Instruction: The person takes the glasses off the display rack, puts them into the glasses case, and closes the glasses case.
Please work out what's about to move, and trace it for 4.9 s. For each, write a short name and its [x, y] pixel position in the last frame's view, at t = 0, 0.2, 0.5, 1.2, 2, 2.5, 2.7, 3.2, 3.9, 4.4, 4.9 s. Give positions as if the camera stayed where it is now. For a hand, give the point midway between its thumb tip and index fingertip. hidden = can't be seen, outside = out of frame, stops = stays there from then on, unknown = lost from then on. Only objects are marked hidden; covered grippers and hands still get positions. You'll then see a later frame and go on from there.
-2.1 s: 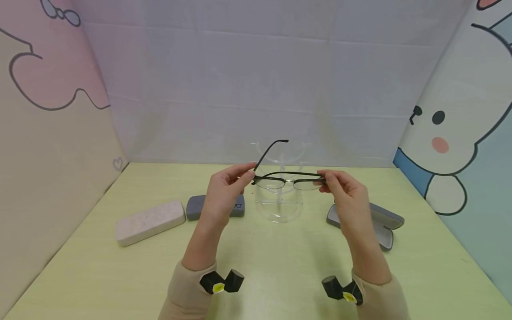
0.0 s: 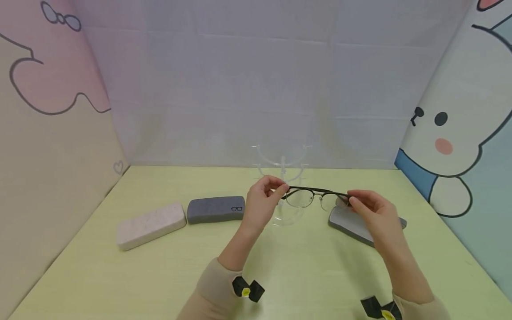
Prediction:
black half-rim glasses: [317, 195] [326, 199] [340, 205] [362, 219] [367, 224] [363, 223] [364, 223] [362, 225] [362, 225] hidden hidden
grey glasses case: [362, 223] [362, 223] [362, 223] [362, 223] [362, 223] [362, 223] [362, 223] [372, 215] [369, 218] [368, 223] hidden
left hand: [286, 186] [296, 189] [310, 195] [331, 206] [343, 212] [341, 213] [339, 211] [346, 195] [346, 200] [341, 212] unknown
right hand: [346, 195] [354, 201] [367, 208] [390, 225] [393, 232] [388, 236] [395, 235] [401, 219] [397, 223] [392, 233] unknown

